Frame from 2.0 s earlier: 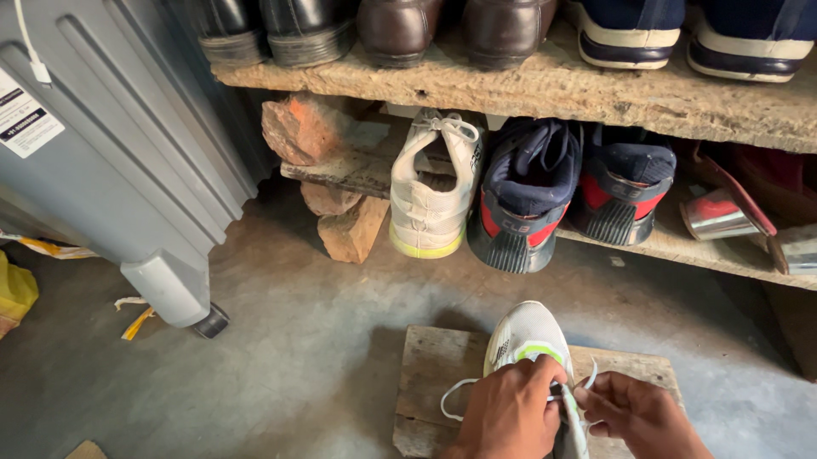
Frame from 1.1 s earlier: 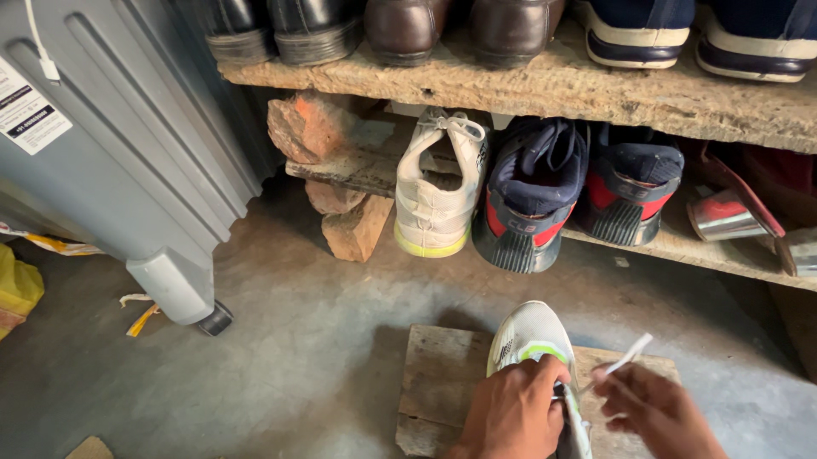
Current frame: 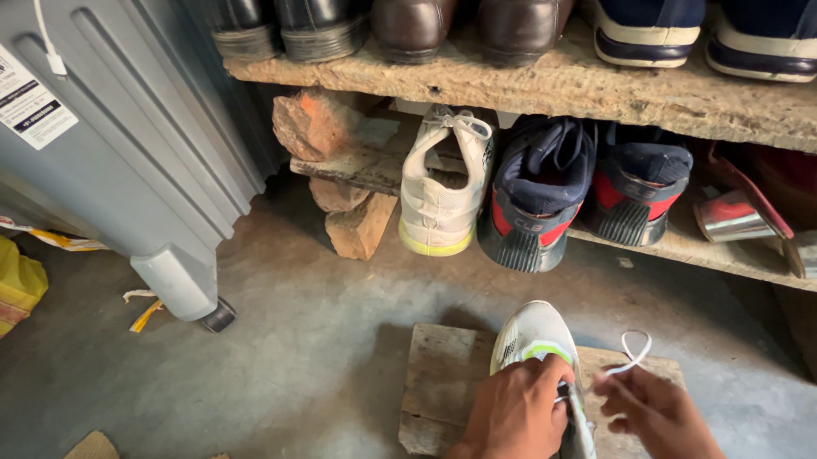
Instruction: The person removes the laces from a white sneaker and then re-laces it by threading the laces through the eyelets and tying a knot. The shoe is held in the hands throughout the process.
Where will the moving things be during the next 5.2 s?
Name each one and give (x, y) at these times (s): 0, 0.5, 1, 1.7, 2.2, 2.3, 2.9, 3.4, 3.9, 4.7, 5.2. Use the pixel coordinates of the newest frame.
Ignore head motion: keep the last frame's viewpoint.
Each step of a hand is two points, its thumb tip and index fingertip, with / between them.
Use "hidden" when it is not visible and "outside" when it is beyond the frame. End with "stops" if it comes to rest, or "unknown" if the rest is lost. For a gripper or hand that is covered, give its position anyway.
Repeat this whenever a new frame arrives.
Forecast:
white shoelace: (617, 367) (626, 362) (629, 362) (618, 364) (603, 374) (605, 374) (595, 371) (588, 372) (580, 379) (576, 387) (571, 379)
left hand: (565, 407)/(567, 374) (562, 404)/(566, 376) (557, 397)/(566, 378) (556, 400)/(542, 343) (555, 395)/(531, 332) (556, 395)/(533, 333) (547, 404)/(535, 352) (541, 398)/(532, 356) (537, 400)/(527, 362) (546, 398)/(528, 369) (528, 374)/(528, 374)
right hand: (601, 378)/(603, 386) (615, 372)/(614, 378) (621, 369)/(617, 374) (618, 369)/(616, 377) (587, 385)/(590, 391) (591, 385)/(592, 389) (560, 397)/(574, 379) (569, 402)/(580, 386) (562, 422)/(578, 398) (604, 428)/(593, 428) (579, 394)/(582, 393)

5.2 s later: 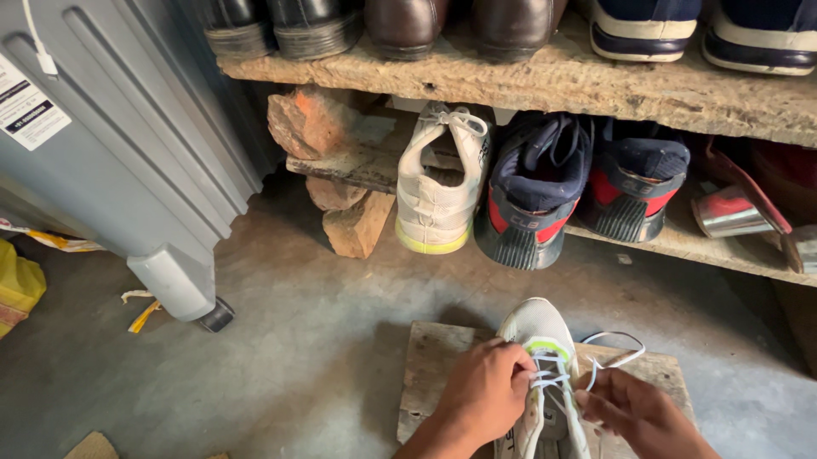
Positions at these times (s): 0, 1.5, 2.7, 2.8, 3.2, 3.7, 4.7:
white shoelace: (572, 376) (569, 369) (588, 375) (592, 376) (612, 378) (568, 360) (549, 348)
left hand: (528, 372)/(528, 371) (526, 387)/(526, 383) (562, 392)/(550, 364) (568, 397)/(565, 375) (579, 402)/(575, 387) (524, 316)/(543, 336) (532, 326)/(550, 333)
right hand: (580, 391)/(583, 391) (570, 382)/(575, 374) (609, 367)/(590, 349) (606, 369)/(589, 351) (636, 357)/(611, 348) (590, 383)/(586, 374) (562, 390)/(567, 361)

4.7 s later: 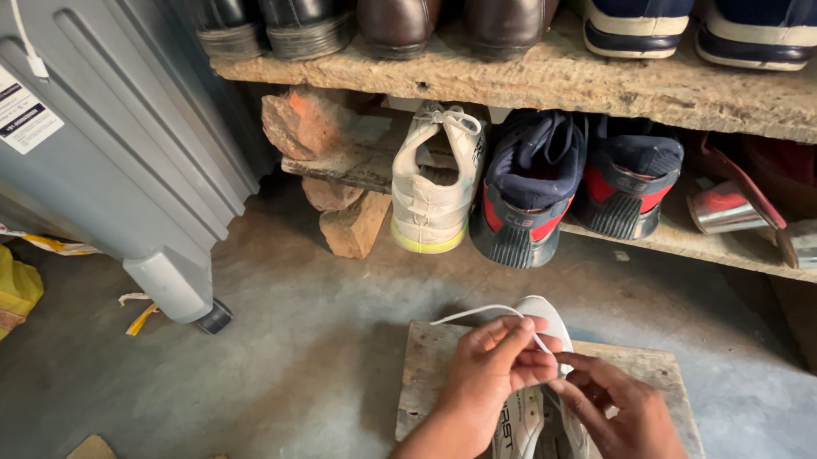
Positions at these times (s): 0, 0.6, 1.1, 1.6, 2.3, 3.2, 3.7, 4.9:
white shoelace: (544, 347) (562, 340) (569, 356) (554, 381) (547, 375) (543, 372) (540, 375) (533, 372)
left hand: (526, 325)/(545, 332) (501, 303)/(515, 302) (563, 357)/(557, 347) (548, 425)/(518, 394) (515, 401)/(517, 395) (518, 390)/(520, 389) (515, 371)/(506, 380) (517, 386)/(507, 387)
right hand: (558, 388)/(562, 360) (617, 361)/(625, 355) (578, 373)/(576, 355) (551, 396)/(556, 382) (537, 410)/(545, 391) (532, 404)/(541, 389) (531, 412)/(530, 366) (535, 411)/(526, 375)

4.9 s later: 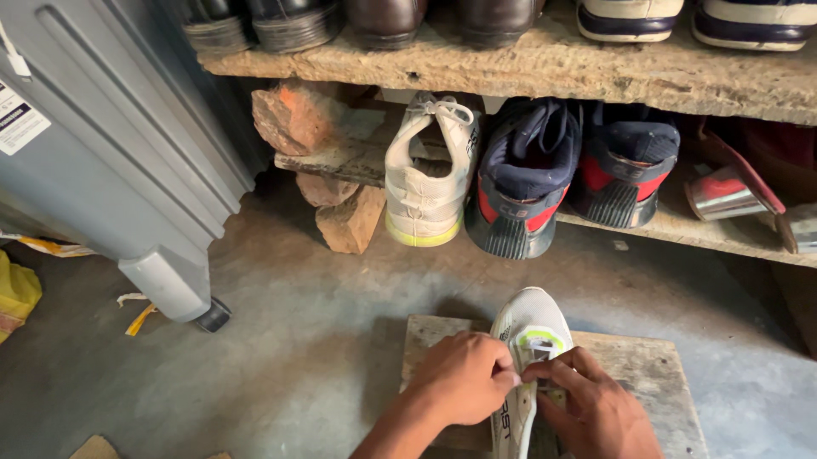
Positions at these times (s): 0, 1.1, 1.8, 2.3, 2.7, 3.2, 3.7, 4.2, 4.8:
white sneaker with neon green trim: (531, 375) (531, 376) (531, 378) (532, 378) (535, 377) (534, 378) (536, 384) (537, 391) (536, 411)
white shoelace: (531, 365) (522, 365) (506, 369) (523, 370) (535, 369) (532, 370) (533, 373) (533, 373) (525, 391)
left hand: (514, 380)/(505, 380) (518, 384)/(505, 387) (460, 328)/(446, 332) (550, 404)/(520, 363) (535, 391)/(513, 363) (530, 381)/(506, 375) (529, 393)/(511, 386) (527, 402)/(510, 367) (504, 402)/(490, 393)
right hand: (534, 404)/(524, 368) (536, 402)/(528, 368) (537, 403)/(528, 368) (534, 412)/(554, 342) (562, 398)/(574, 350) (549, 413)/(569, 355) (565, 403)/(575, 366) (564, 409)/(568, 372) (560, 416)/(561, 370)

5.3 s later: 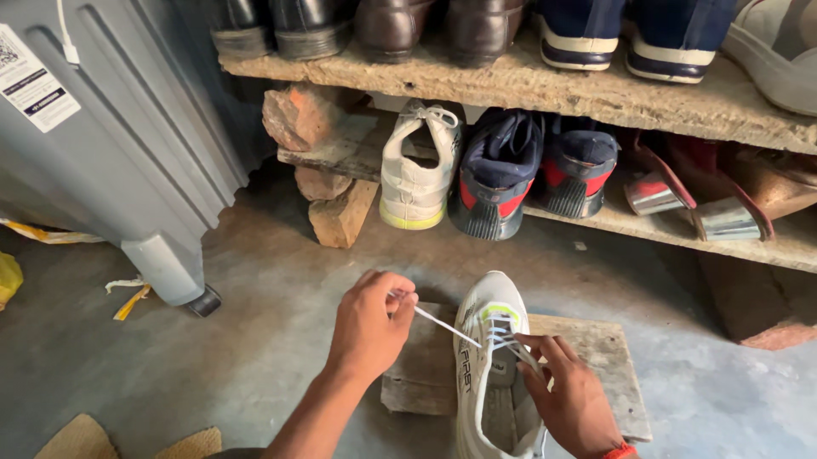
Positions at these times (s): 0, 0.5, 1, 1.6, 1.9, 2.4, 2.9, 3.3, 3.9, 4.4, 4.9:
white sneaker with neon green trim: (495, 367) (495, 357) (494, 349) stops
white shoelace: (472, 340) (458, 327) (441, 328) (477, 338) (477, 343) (469, 349) (466, 340) (505, 330) stops
left hand: (412, 297)/(409, 289) (370, 270)/(360, 263) (314, 267)/(301, 260) (474, 329)/(460, 302) (448, 313)/(435, 296) (428, 304)/(417, 287) (455, 286)/(464, 281) (512, 341)/(514, 328) (510, 354)/(512, 347) (506, 360)/(508, 354) (510, 362)/(510, 354)
right hand: (522, 368)/(520, 335) (513, 358)/(521, 332) (508, 359)/(518, 329) (483, 375)/(490, 350) (488, 373)/(493, 362) (489, 385)/(489, 364) (506, 366)/(516, 340) (522, 361)/(534, 355) (541, 360)/(535, 357) (542, 362)/(538, 349) (527, 351)/(530, 347)

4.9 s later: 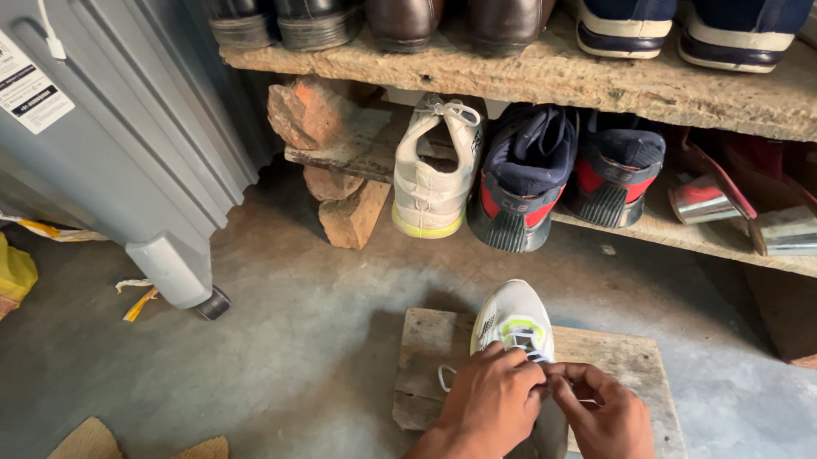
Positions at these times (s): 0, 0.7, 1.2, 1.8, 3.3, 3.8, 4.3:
white shoelace: (529, 356) (527, 354) (528, 355) (526, 352) (551, 371) (557, 372) (560, 372)
left hand: (537, 394)/(537, 385) (537, 382)/(529, 380) (535, 384)/(525, 385) (534, 377)/(530, 374) (537, 386)/(532, 376) stops
right hand: (555, 376)/(557, 371) (557, 381)/(558, 368) (554, 383)/(556, 365) (563, 372)/(548, 368) (593, 368)/(578, 367) (586, 370)/(574, 368) (581, 370)/(569, 370)

